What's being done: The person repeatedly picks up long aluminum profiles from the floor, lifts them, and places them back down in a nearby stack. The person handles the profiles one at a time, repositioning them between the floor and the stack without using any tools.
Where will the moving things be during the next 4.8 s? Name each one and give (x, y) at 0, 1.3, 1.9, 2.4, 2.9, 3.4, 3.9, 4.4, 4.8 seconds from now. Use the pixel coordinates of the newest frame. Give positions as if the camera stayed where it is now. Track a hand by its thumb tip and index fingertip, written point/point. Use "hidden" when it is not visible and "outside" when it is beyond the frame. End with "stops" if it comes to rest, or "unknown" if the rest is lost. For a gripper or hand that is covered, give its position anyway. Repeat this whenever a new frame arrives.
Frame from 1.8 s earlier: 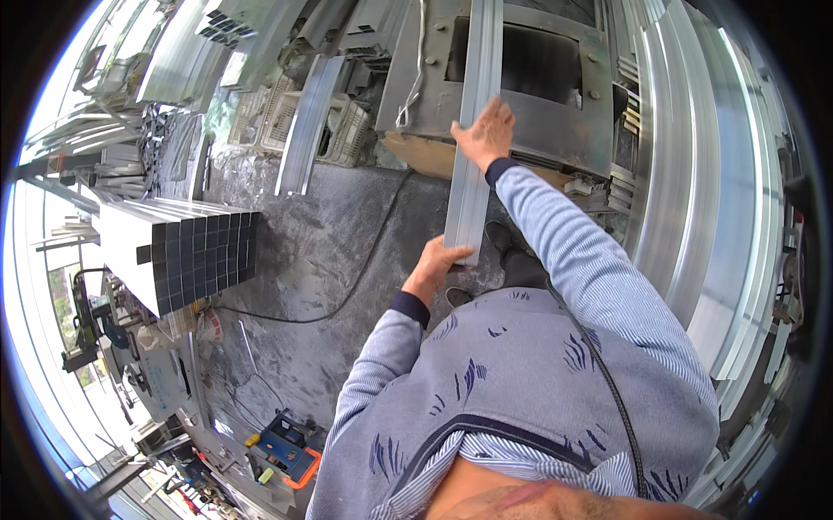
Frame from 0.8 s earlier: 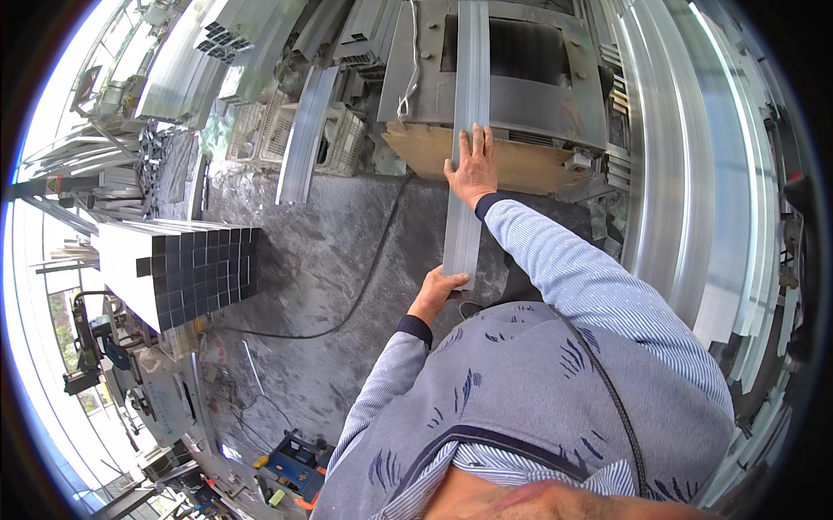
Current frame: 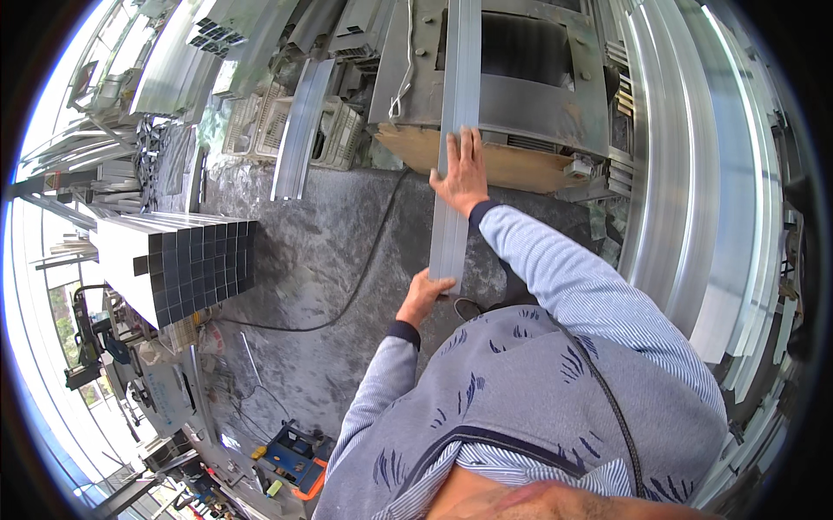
long silver aluminum profile: (459, 127) (459, 162) (444, 165) (467, 60) (463, 76) (458, 167) (460, 111) (462, 41) (457, 84)
left hand: (452, 280)/(450, 272) (451, 306)/(448, 296) (437, 326)/(437, 312) (475, 155)/(437, 143) (472, 213)/(438, 195) (458, 314)/(429, 303) (458, 268)/(429, 256) (472, 138)/(435, 122) (464, 228)/(433, 214)
right hand: (436, 170)/(452, 135) (435, 203)/(455, 166) (423, 215)/(449, 168) (444, 58)/(463, 25) (443, 112)/(449, 76) (432, 231)/(441, 192) (431, 183)/(441, 142) (441, 52)/(448, 22) (433, 137)/(439, 100)

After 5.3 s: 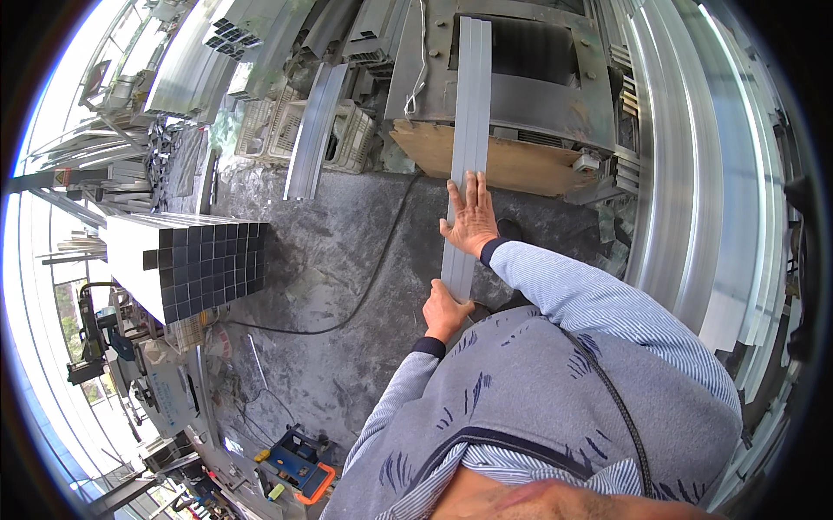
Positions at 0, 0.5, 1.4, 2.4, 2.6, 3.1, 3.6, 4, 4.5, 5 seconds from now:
long silver aluminum profile: (470, 151) (476, 111) (493, 118) (470, 230) (468, 233) (468, 240) (466, 237) (471, 238) (470, 191) (465, 65)
left hand: (470, 301)/(442, 290) (472, 263)/(445, 251) (490, 261)/(460, 242) (457, 359)/(425, 343) (442, 352)/(422, 340) (429, 348)/(435, 336) (439, 350)/(446, 342) (456, 359)/(457, 349) (458, 329)/(456, 320) (468, 160)/(465, 161)
right hand: (445, 222)/(452, 181) (446, 185)/(455, 141) (468, 172)/(475, 134) (466, 274)/(478, 254) (454, 288)/(449, 283) (449, 282)/(454, 276) (463, 286)/(467, 268) (466, 278)/(487, 247) (443, 231)/(471, 194) (449, 68)/(469, 41)

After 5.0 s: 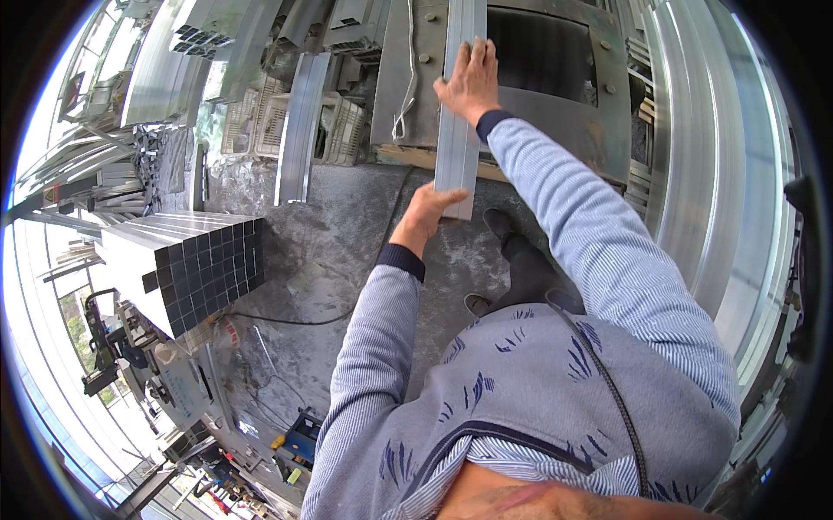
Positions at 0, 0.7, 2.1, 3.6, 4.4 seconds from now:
long silver aluminum profile: (462, 75) (476, 115) (484, 56) (453, 157) (474, 97)
left hand: (466, 191)/(462, 186) (474, 245)/(470, 238) (486, 149)/(480, 146) (442, 305)/(459, 288) (475, 253)/(445, 236)
right hand: (442, 77)/(466, 43) (454, 135)/(473, 100) (463, 42)/(483, 16) (443, 164)/(473, 122) (450, 140)/(457, 101)

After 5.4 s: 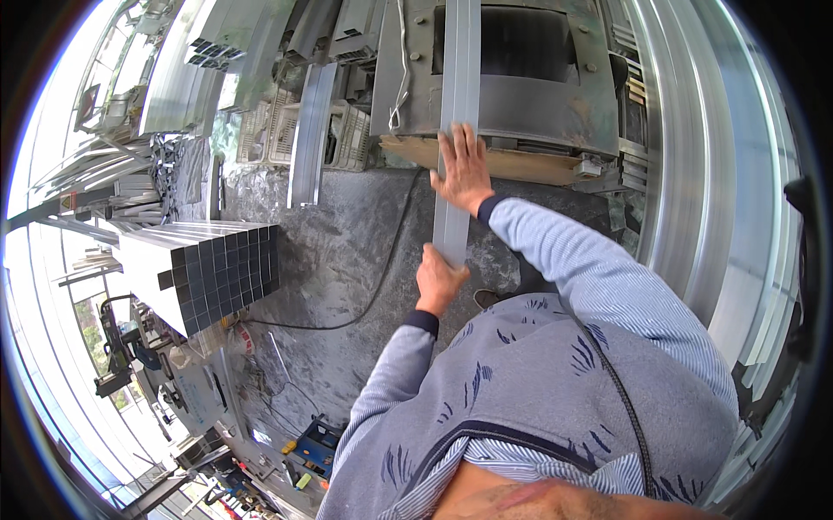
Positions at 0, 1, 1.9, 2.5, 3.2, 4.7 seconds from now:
long silver aluminum profile: (459, 114) (462, 94) (456, 192) (446, 244) (434, 166) (465, 184)
left hand: (463, 265)/(437, 254) (476, 246)/(447, 233) (443, 325)/(426, 318) (419, 376)/(397, 359) (455, 313)/(434, 304) (463, 332)/(459, 317)
right hand: (435, 173)/(442, 134) (442, 149)/(445, 111) (436, 267)/(440, 224) (455, 257)/(424, 255) (410, 174)/(423, 170) (440, 219)/(460, 184)

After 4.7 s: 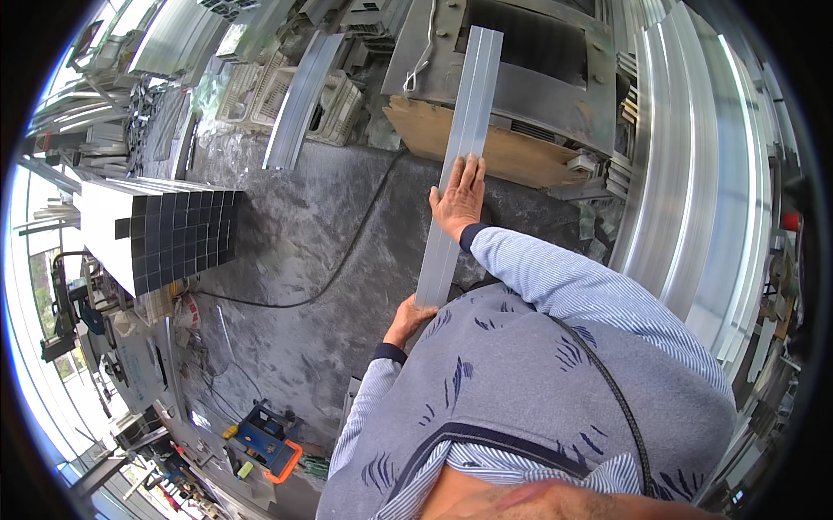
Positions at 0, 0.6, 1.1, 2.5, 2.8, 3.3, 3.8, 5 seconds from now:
long silver aluminum profile: (465, 159) (482, 60) (484, 104) (490, 44) (484, 74) (465, 150) (479, 72) (453, 190)
left hand: (440, 309)/(435, 296) (474, 155)/(467, 150) (459, 237)/(451, 226) (484, 152)/(452, 134) (470, 214)/(442, 196) (442, 300)/(418, 289) (458, 217)/(432, 198) (428, 321)/(402, 305)
right hand: (434, 188)/(462, 157) (469, 33)/(494, 15) (462, 108)/(492, 82) (470, 40)/(489, 16) (460, 93)/(475, 60) (433, 198)/(452, 160) (449, 101)/(468, 68) (421, 220)/(446, 180)

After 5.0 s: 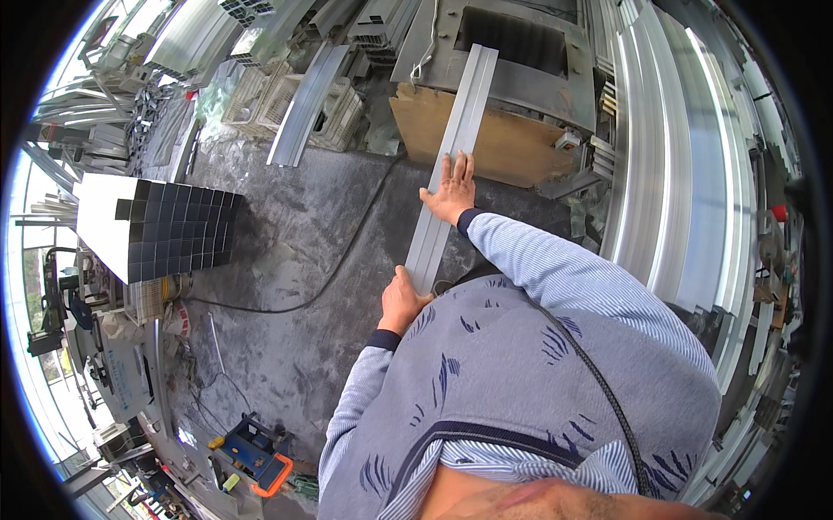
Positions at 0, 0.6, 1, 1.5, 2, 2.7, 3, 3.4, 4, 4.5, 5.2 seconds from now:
long silver aluminum profile: (454, 162) (441, 192) (438, 188) (443, 183) (452, 178) (478, 68) (480, 54) (470, 91) (454, 143) (477, 66) (471, 112)
left hand: (432, 292)/(405, 277) (407, 292)/(399, 282) (403, 294)/(405, 288) (422, 302)/(425, 295) (441, 307)/(437, 302) (469, 160)/(464, 160) (480, 122)/(473, 127) (460, 206)/(453, 203) (438, 285)/(433, 277) (469, 154)/(464, 153) (449, 239)/(444, 234)
right hand: (424, 193)/(448, 156) (429, 220)/(426, 220) (423, 221)/(427, 220) (431, 231)/(441, 221) (436, 199)/(464, 160) (458, 65)/(483, 43) (465, 43)/(485, 25) (451, 104)/(471, 78) (428, 180)/(451, 150) (460, 59)/(481, 39) (448, 137)/(473, 108)

